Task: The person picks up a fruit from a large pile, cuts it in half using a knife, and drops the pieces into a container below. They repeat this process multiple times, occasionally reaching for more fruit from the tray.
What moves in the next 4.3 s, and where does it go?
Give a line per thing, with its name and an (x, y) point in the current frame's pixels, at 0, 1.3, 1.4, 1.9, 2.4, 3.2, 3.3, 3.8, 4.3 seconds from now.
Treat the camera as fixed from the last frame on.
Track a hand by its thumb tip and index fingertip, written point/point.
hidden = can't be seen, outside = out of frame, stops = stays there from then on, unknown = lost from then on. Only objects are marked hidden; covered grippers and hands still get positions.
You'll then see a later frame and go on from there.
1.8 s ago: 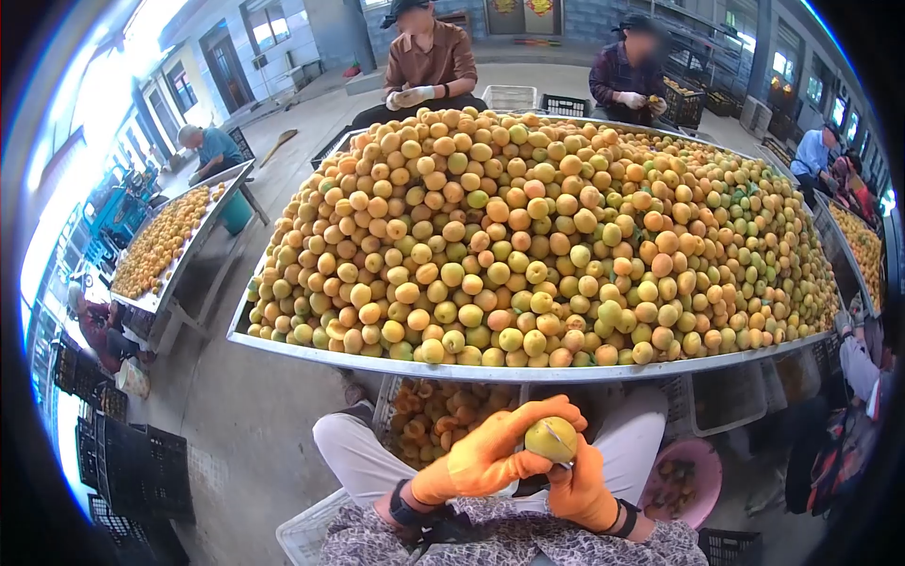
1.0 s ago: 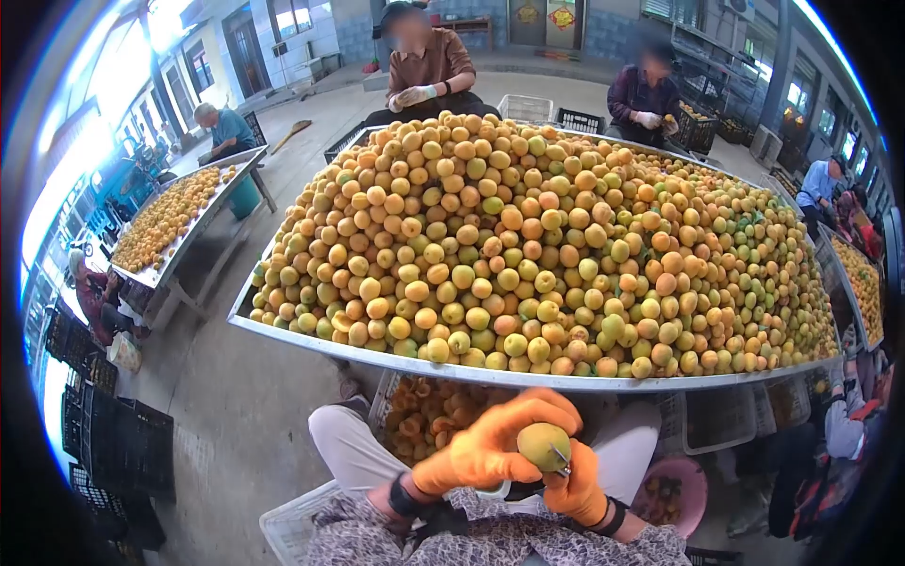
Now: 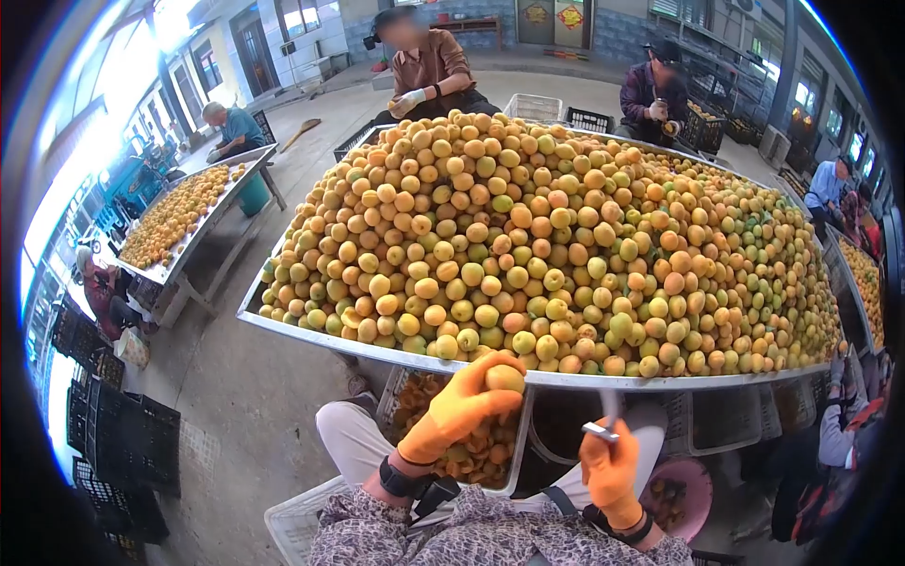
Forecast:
curved knife with red handle: (604, 429) (513, 399) (508, 399) (521, 393) (519, 419) (545, 432) (548, 429) (562, 431) (546, 439)
greenish-yellow apricot: (505, 379) (493, 411) (488, 410) (492, 417) (496, 437) (524, 447) (524, 446) (518, 437) (514, 448)
left hand: (525, 406)/(530, 376) (477, 402)/(488, 384) (477, 401)/(482, 381) (429, 406)/(439, 397) (489, 446)/(487, 416) (523, 473)/(521, 429) (525, 473)/(521, 428) (512, 448)/(512, 411) (507, 445)/(501, 437)
right hand: (570, 442)/(577, 441) (492, 422)/(494, 410) (489, 415)/(486, 408) (512, 409)/(484, 395) (496, 454)/(486, 420) (518, 455)/(511, 436) (523, 451)/(513, 435) (522, 459)/(518, 421) (510, 474)/(500, 437)

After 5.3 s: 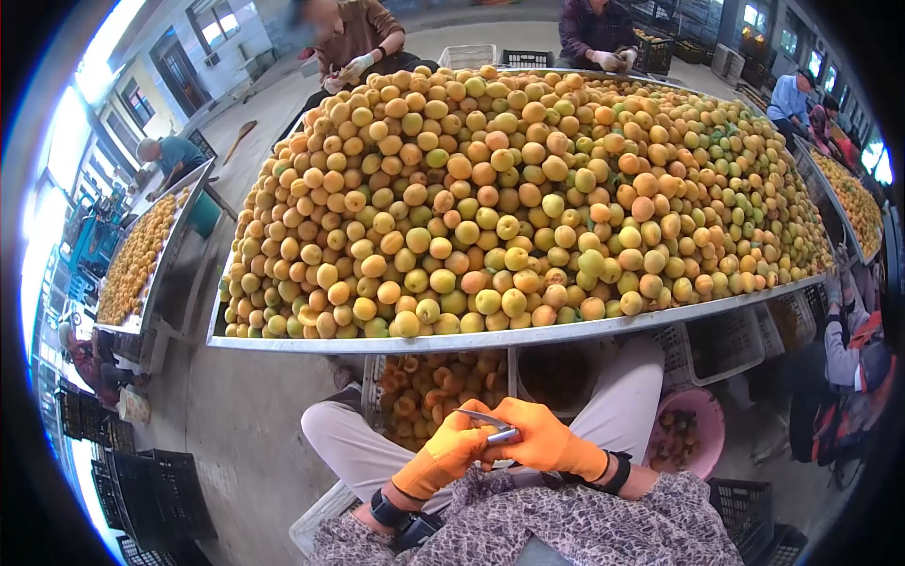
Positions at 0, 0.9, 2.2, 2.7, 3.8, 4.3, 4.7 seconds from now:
curved knife with red handle: (499, 432) (608, 357) (634, 328) (521, 388) (514, 382) (622, 334) (536, 397)
yellow-orange apricot: hidden hidden (550, 273) (466, 368) (478, 384) (452, 345) (488, 364)
left hand: (490, 435)/(492, 423) (532, 370)/(542, 349) (527, 264)/(558, 252) (433, 367)/(480, 340) (474, 395)/(486, 364) (438, 351)/(463, 320) (461, 374)/(510, 335)
right hand: (487, 455)/(485, 423) (586, 362)/(599, 328) (635, 338)/(624, 327) (521, 403)/(517, 390) (502, 397)/(508, 382) (615, 352)/(609, 349) (540, 419)/(542, 402)

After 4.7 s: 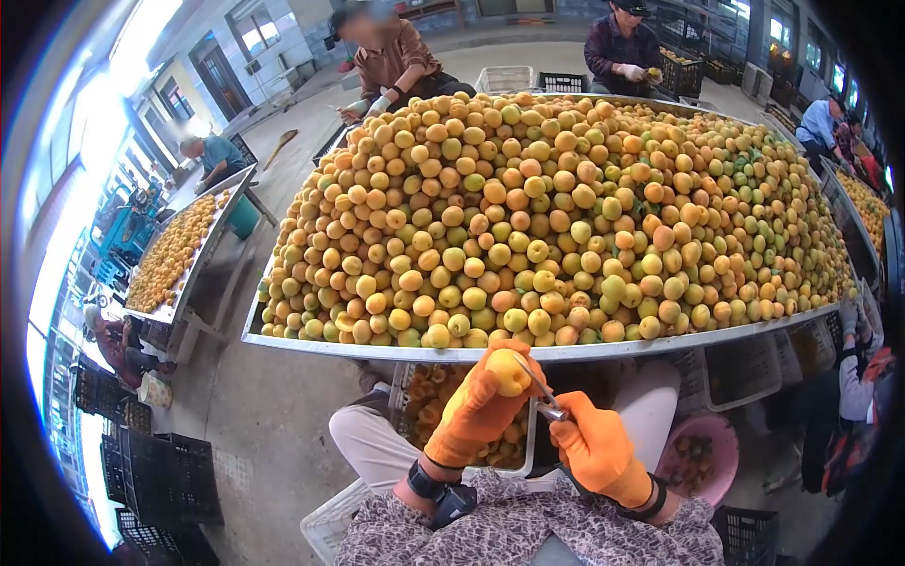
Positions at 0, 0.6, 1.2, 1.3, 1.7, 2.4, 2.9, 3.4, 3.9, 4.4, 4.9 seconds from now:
curved knife with red handle: (549, 406) (549, 419) (560, 438) (557, 440) (562, 449) (574, 441) (619, 403) (546, 412) (568, 368) (519, 379) (508, 392)
yellow-orange apricot: (508, 372) (519, 391) (527, 424) (528, 424) (525, 435) (539, 437) (492, 368) (529, 411) (538, 390) (498, 404) (493, 419)
left hand: (483, 378)/(530, 349) (493, 399)/(545, 365) (536, 455)/(540, 392) (544, 465)/(545, 399) (536, 474)/(542, 406) (539, 479)/(565, 400) (497, 379)/(515, 352) (546, 422)/(544, 379) (487, 388)/(509, 372) (483, 422)/(479, 390) (491, 426)/(490, 402)
right hand: (551, 425)/(554, 411) (544, 433)/(544, 425) (536, 447)/(538, 421) (533, 451)/(537, 427) (529, 449)/(532, 424) (528, 449)/(533, 423) (570, 413)/(582, 401) (519, 429)/(527, 377) (559, 381)/(526, 372) (506, 399)/(487, 390) (497, 398)/(485, 407)

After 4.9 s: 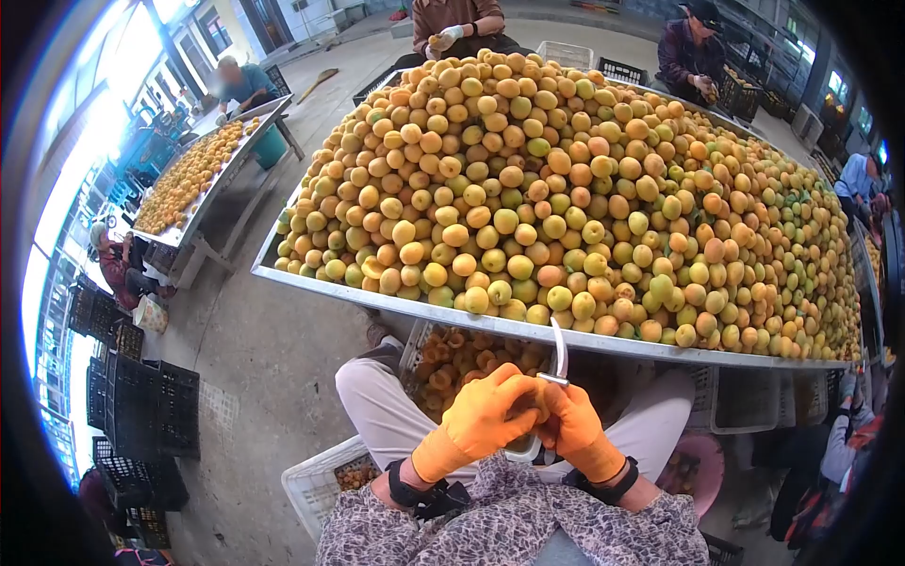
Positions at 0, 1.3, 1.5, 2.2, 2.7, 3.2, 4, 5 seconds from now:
curved knife with red handle: (557, 376) (724, 406) (717, 410) (673, 361) (611, 373) (575, 376) (622, 384) (664, 396)
pale orange apricot: hidden hidden hidden (634, 313) (558, 345) (548, 358) (607, 368) (644, 346)
left hand: (533, 411)/(540, 385) (717, 267)/(728, 246) (725, 264)/(737, 243) (612, 299)/(648, 295) (555, 349)/(563, 325) (524, 339)/(563, 338) (606, 356)/(611, 348) (631, 344)/(652, 324)
right hand: (547, 382)/(526, 388) (718, 413)/(715, 398) (712, 419)/(709, 404) (680, 373)/(661, 375) (616, 385)/(599, 391) (581, 390)/(571, 396) (618, 392)/(620, 391) (672, 406)/(649, 421)

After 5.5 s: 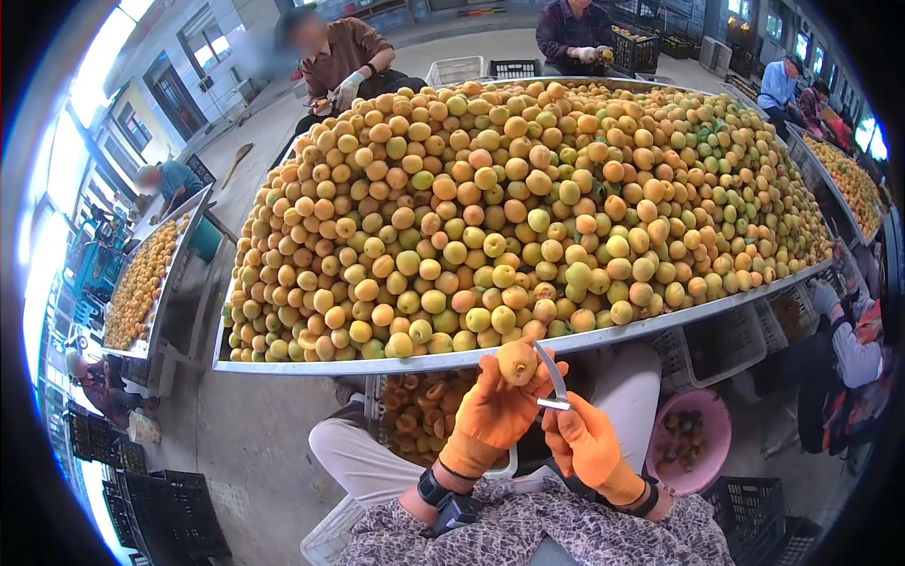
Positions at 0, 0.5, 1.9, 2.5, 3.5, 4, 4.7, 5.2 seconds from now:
curved knife with red handle: (557, 400) (546, 419) (534, 418) (536, 430) (553, 460) (549, 449) (555, 441) (571, 396)
pale orange apricot: (516, 362) (491, 389) (501, 381) (510, 403) (527, 454) (526, 447) (522, 425) (539, 397)
left hand: (481, 358)/(531, 340) (468, 400)/(500, 357) (484, 395)/(505, 351) (489, 422)/(517, 372) (516, 496)/(549, 409) (511, 482)/(550, 405) (534, 462)/(539, 396) (516, 385)/(546, 363)
right hand: (565, 412)/(546, 426) (552, 434)/(534, 443) (537, 431)/(526, 440) (535, 443)/(524, 436) (523, 474)/(519, 428) (525, 461)/(519, 425) (537, 446)/(540, 435) (544, 427)/(547, 377)

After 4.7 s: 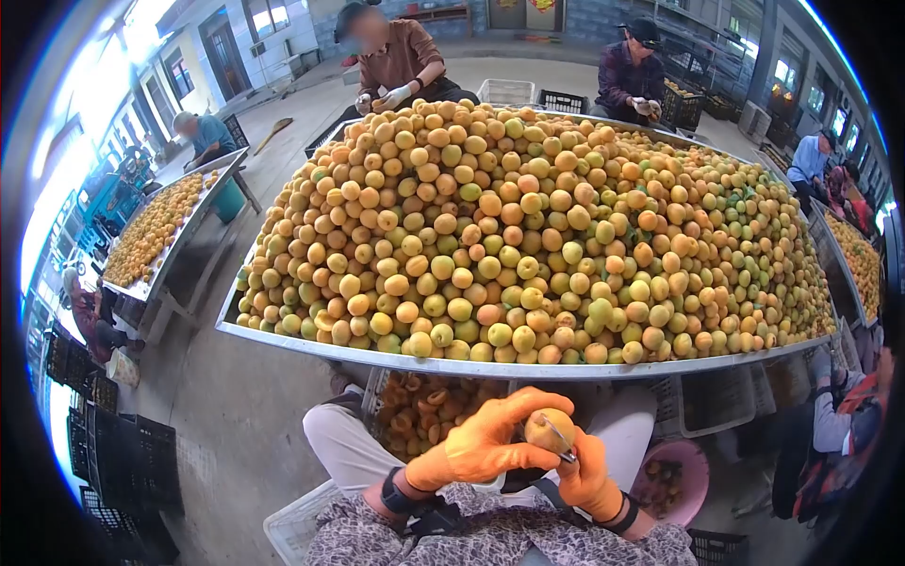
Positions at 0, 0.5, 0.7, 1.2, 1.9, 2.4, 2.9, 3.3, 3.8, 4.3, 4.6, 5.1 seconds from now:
curved knife with red handle: (568, 454) (591, 415) (576, 421) (601, 392) (617, 397) (605, 392) (609, 403) (599, 415) (614, 401) (606, 407) (638, 386) (640, 402)
pale orange apricot: (549, 432) (561, 411) (554, 418) (562, 417) (583, 412) (576, 412) (584, 419) (584, 422) (591, 414) (588, 422) (613, 385) hidden
left hand: (556, 467)/(567, 408) (545, 396)/(570, 382) (553, 402)/(571, 388) (553, 395)/(556, 374) (500, 361)/(532, 375) (472, 395)/(471, 383) (577, 413)/(572, 402) (586, 422)/(581, 410) (578, 402)/(580, 404) (578, 412)/(576, 413) (564, 402)/(563, 404) (604, 392)/(610, 381)
right hand: (553, 455)/(554, 448) (561, 440)/(572, 394) (548, 445)/(562, 395) (586, 408)/(560, 398) (605, 415)/(582, 387) (602, 414)/(567, 393) (577, 427)/(571, 407) (571, 436)/(579, 411) (599, 410)/(588, 401) (589, 420)/(585, 409) (603, 391)/(616, 369) (613, 402)/(618, 386)

